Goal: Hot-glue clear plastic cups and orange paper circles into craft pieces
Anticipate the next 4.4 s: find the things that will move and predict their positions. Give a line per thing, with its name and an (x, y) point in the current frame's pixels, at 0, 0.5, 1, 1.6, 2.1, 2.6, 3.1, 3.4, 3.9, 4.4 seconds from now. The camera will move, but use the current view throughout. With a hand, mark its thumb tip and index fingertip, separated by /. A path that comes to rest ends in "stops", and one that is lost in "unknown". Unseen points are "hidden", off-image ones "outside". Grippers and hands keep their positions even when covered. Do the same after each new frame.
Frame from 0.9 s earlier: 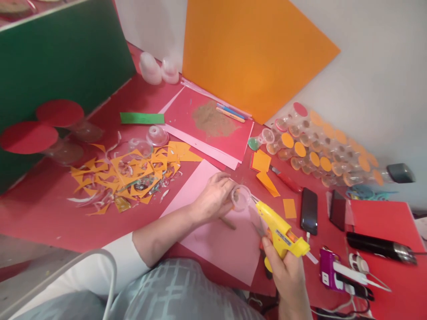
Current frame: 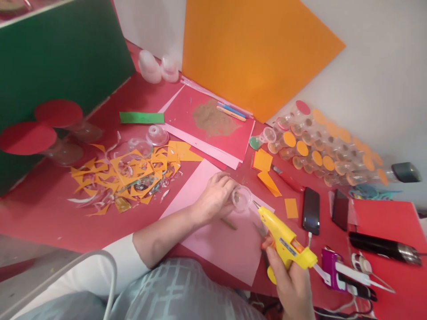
yellow hot glue gun: (283, 237) (284, 239) (282, 232) (289, 243) (285, 238) (284, 237) (284, 241) (284, 236) (288, 238) (286, 246)

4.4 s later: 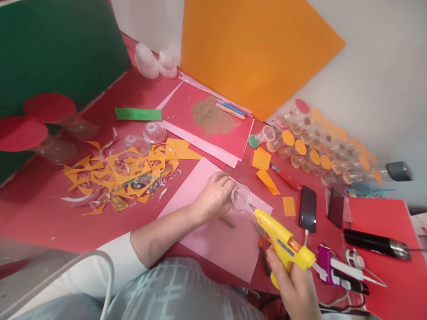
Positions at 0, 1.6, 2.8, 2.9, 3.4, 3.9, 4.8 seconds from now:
yellow hot glue gun: (284, 244) (285, 238) (284, 240) (283, 237) (286, 235) (286, 240) (284, 242)
right hand: (270, 257)/(273, 249) (271, 246)/(271, 243) (269, 248)/(272, 246) (268, 246)/(271, 245) (268, 242)/(267, 236) (267, 249)/(269, 253) (265, 255)/(265, 251)

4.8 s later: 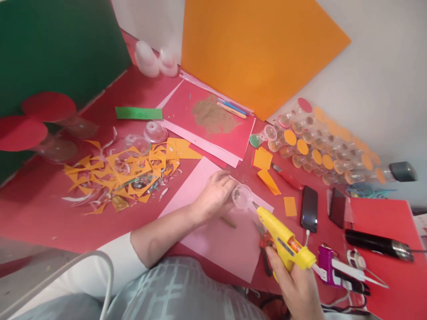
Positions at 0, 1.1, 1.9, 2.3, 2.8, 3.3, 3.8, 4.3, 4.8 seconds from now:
yellow hot glue gun: (285, 243) (285, 235) (286, 236) (288, 234) (287, 236) (285, 233) (285, 234) (290, 239) (294, 234)
right hand: (266, 255)/(266, 251) (270, 239)/(270, 248) (267, 243)/(270, 243) (269, 239)/(271, 243) (268, 241)/(270, 249) (269, 237)/(270, 249) (267, 241)/(270, 251) (278, 247)/(271, 239) (273, 242)/(270, 238)

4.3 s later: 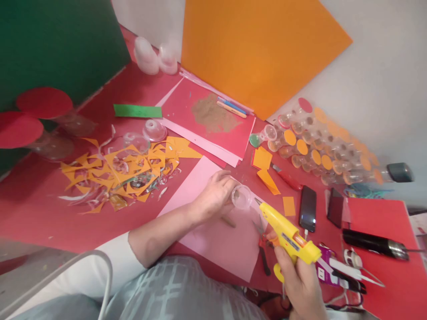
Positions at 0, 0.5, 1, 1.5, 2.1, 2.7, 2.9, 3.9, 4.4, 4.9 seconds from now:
yellow hot glue gun: (289, 238) (293, 234) (292, 232) (292, 234) (291, 229) (292, 230) (291, 229) (291, 227) (285, 219) (290, 226)
right hand: (278, 247)/(270, 239) (272, 242)/(269, 238) (275, 243)/(271, 247) (275, 243)/(273, 254) (273, 237)/(270, 245) (273, 239)/(273, 248) (273, 237)/(271, 245) (273, 234)/(271, 243) (270, 225)/(267, 229) (274, 232)/(270, 238)

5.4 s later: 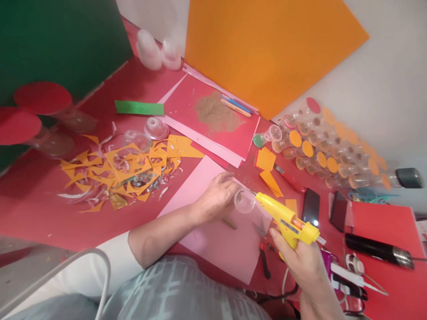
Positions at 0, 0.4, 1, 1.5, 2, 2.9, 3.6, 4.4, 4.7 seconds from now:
yellow hot glue gun: (287, 222) (285, 222) (316, 243) (310, 243) (300, 235) (297, 242) stops
orange paper square: (266, 159) (266, 159) (266, 159) (266, 159) (266, 159) (266, 159) (269, 158) (297, 189) (281, 185)
left hand: (230, 200)/(242, 198) (230, 201)/(243, 199) (230, 203)/(238, 196) (229, 202)/(236, 194) (228, 200)/(236, 196) (229, 214)/(237, 183) (225, 209)/(233, 176) (274, 172)/(266, 169) (269, 169)/(256, 172)
right hand: (271, 228)/(267, 231) (267, 229)/(267, 227) (311, 244)/(301, 242) (314, 241)/(302, 238) (307, 243)/(296, 238) (268, 166)/(269, 153) (267, 167)/(268, 152) (340, 201)/(272, 175) (302, 193)/(284, 200)

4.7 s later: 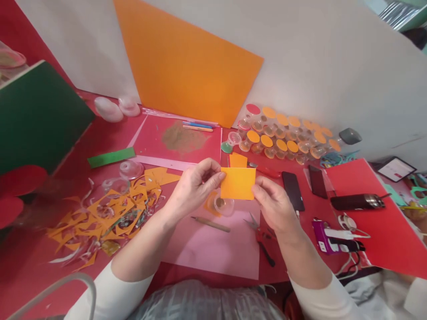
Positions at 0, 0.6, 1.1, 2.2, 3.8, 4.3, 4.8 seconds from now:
orange paper square: (238, 183) (228, 205) (225, 203) hidden (226, 209) (216, 195) (224, 202)
left hand: (224, 175)/(217, 179) (220, 192)/(216, 194) (217, 190)/(213, 192) (227, 226)/(237, 194) (226, 224)/(234, 193) (217, 236)/(238, 200) (214, 231)/(234, 199)
right hand: (250, 184)/(247, 193) (238, 208)/(245, 224) (234, 206)/(240, 221) (261, 213)/(253, 224) unknown

